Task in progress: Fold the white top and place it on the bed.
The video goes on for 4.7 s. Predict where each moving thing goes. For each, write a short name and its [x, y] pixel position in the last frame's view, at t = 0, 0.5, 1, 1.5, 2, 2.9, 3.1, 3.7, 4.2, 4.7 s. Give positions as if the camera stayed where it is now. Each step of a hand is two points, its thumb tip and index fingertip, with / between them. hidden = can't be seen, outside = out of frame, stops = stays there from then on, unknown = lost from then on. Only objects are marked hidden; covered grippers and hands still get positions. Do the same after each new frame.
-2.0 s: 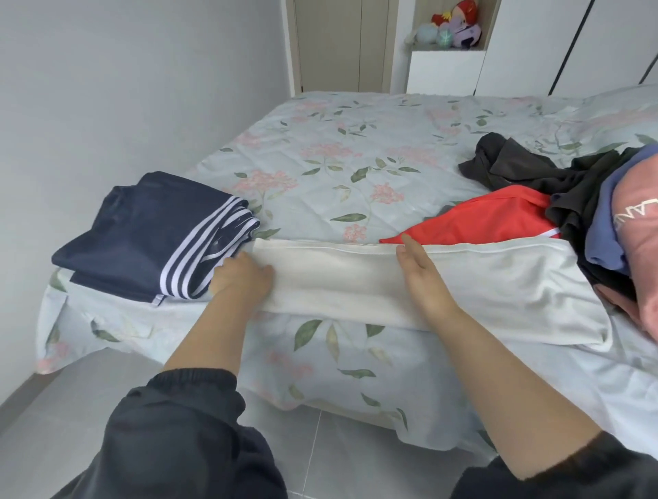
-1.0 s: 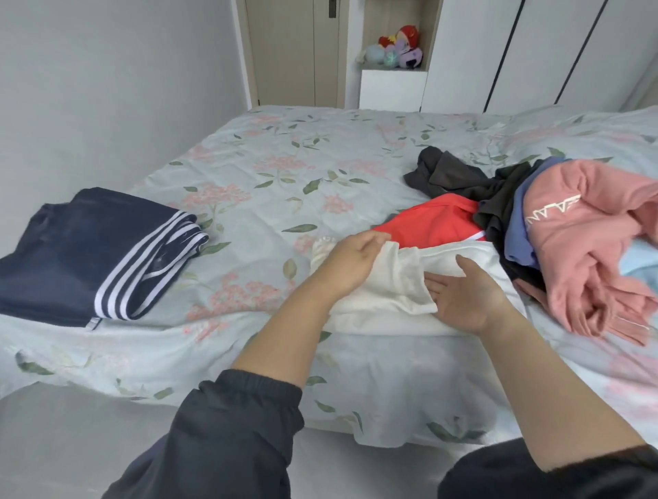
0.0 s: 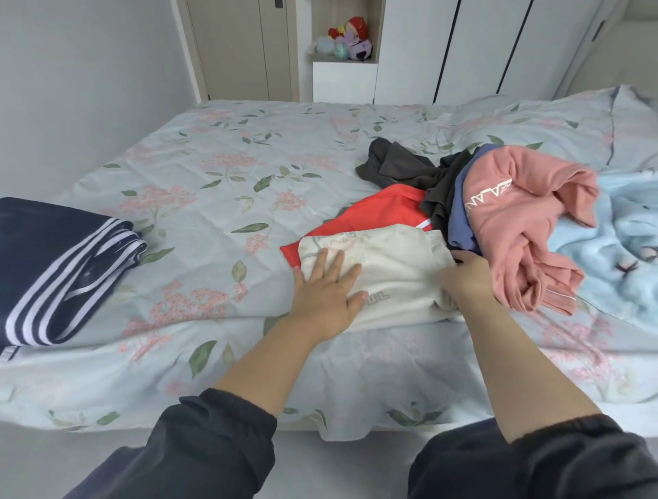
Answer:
white top: [380, 276] [376, 275] [378, 277] [376, 279] [381, 282] [392, 299] [375, 294] outside outside outside
left hand: [363, 290]/[357, 261] [348, 266]/[345, 245] [361, 290]/[358, 260] [358, 281]/[347, 252] [319, 265]/[305, 268] [331, 319]/[332, 323] [303, 292]/[313, 298] outside outside [65, 254]/[55, 217]
right hand: [454, 272]/[445, 255] [455, 271]/[455, 268] [431, 234]/[437, 237] [400, 234]/[399, 218] [445, 257]/[457, 261] [441, 304]/[440, 300] [425, 268]/[433, 267] [187, 165]/[182, 150] [48, 274]/[80, 273] [118, 256]/[142, 216]

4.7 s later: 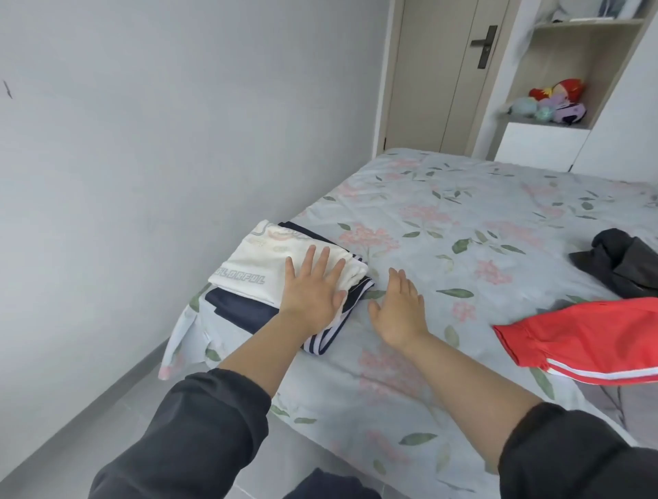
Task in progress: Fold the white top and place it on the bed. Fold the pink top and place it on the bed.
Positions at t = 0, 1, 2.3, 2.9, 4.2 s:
white top: [283, 265] [307, 279] stops
pink top with white piping: outside outside outside outside [553, 355]
left hand: [343, 285]/[340, 254] [616, 427]/[612, 376] [507, 371]/[492, 335] [502, 319]/[473, 291] [418, 291]/[390, 268]
right hand: [373, 297]/[394, 267] outside [650, 393]/outside [622, 364]/[630, 326] outside

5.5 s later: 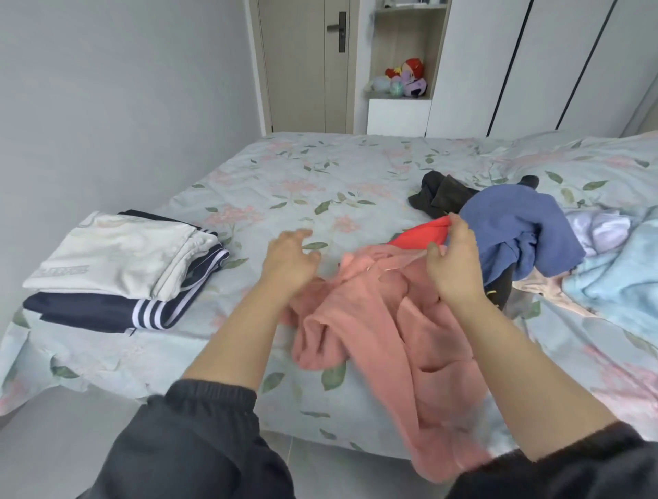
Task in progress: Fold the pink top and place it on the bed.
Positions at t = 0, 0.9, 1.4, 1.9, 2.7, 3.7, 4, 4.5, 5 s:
pink top with white piping: [386, 329] [396, 344] [382, 340] [375, 346] [388, 211] outside outside outside [352, 259]
left hand: [312, 250]/[309, 231] [327, 290]/[332, 269] [354, 279]/[363, 247] [404, 308]/[409, 309] outside/[337, 1] unknown
right hand: [432, 245]/[450, 217] [478, 294]/[448, 281] [445, 259]/[454, 262] [446, 271]/[438, 289] [451, 118]/[441, 128] unknown

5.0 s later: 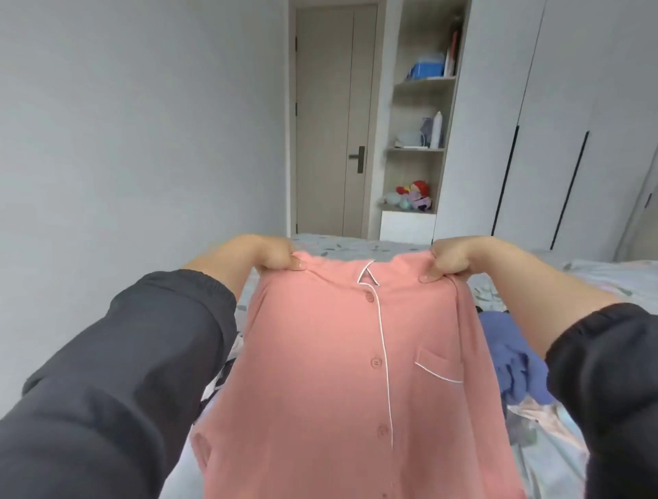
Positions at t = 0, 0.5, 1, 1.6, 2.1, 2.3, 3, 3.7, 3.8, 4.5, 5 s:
pink top with white piping: [360, 381] [363, 435] [353, 435] [354, 435] [348, 427] [347, 428] [350, 424] [358, 441] [357, 441] [361, 440] [354, 435]
left hand: [304, 267]/[291, 272] [343, 353]/[329, 331] [356, 401]/[349, 383] [424, 435]/[412, 404] [440, 441]/[434, 400] [442, 437]/[437, 399] [441, 436]/[436, 399] [434, 449]/[436, 423] [430, 462]/[436, 432] [255, 426]/[224, 407] [175, 413]/[182, 400]
right hand: [423, 285]/[429, 279] [384, 353]/[386, 324] [395, 412]/[393, 391] [481, 454]/[490, 465] [544, 370]/[556, 366] [522, 428]/[534, 430] [582, 372]/[589, 373] outside [519, 492]/[522, 486] [337, 450]/[343, 415] [316, 445]/[321, 414]

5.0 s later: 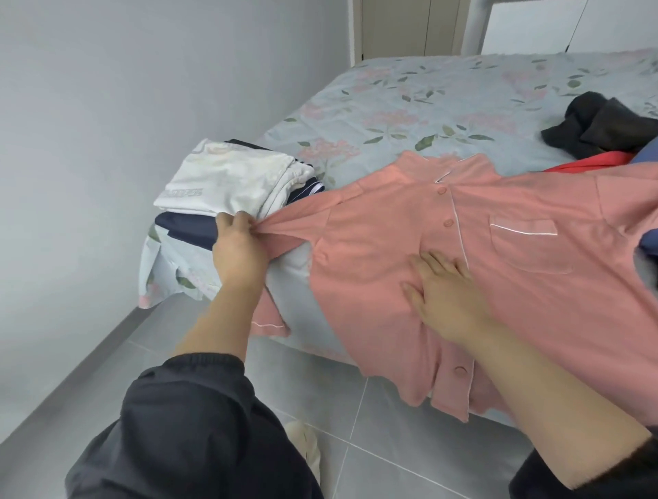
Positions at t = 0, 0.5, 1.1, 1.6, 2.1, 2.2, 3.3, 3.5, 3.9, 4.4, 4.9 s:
pink top with white piping: [458, 273] [459, 274] [455, 277] [453, 273] [470, 280] [468, 279] [461, 283] [464, 280] [461, 285] [468, 284] [470, 278]
left hand: [243, 240]/[249, 228] [342, 284]/[330, 282] [272, 289]/[283, 288] [235, 215]/[235, 216] [371, 277]/[384, 249] [377, 271]/[382, 259] [414, 290]/[430, 253] [404, 291]/[416, 267] [397, 287]/[403, 284] [430, 306]/[454, 282] [457, 318]/[492, 293]
right hand: [405, 281]/[411, 251] [424, 271]/[420, 258] [393, 286]/[399, 249] [409, 254]/[409, 235] [520, 232]/[530, 223] [505, 237]/[520, 229] [568, 265]/[558, 268] [619, 284]/[619, 275] [606, 280]/[595, 282] [556, 286]/[584, 309] [587, 289]/[622, 305]

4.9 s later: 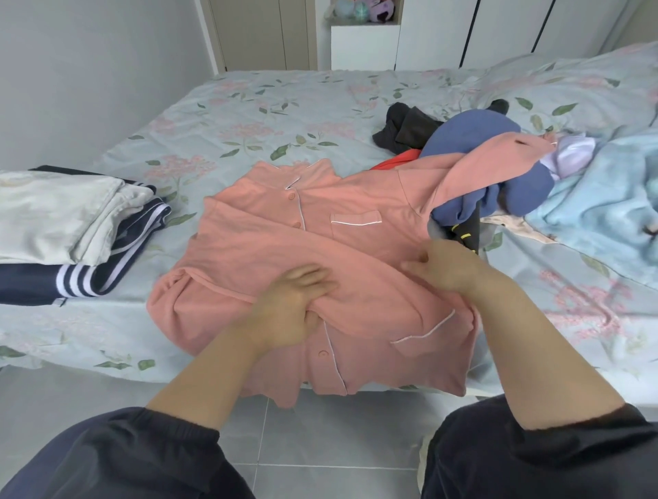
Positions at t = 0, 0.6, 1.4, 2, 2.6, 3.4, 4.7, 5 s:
pink top with white piping: [314, 273] [318, 275] [314, 273] [314, 276] [313, 274] [301, 264] [301, 264] [309, 261]
left hand: [308, 312]/[334, 282] [193, 286]/[169, 259] [223, 286]/[231, 254] [312, 286]/[303, 252] [369, 296]/[370, 258] [391, 248]/[381, 220] [399, 247]/[404, 217] [405, 253]/[412, 220]
right hand: [399, 263]/[422, 270] [282, 279]/[279, 251] [278, 284]/[275, 256] [374, 270]/[392, 280] [433, 256]/[424, 233] [513, 169]/[522, 164] [580, 166]/[581, 169] outside

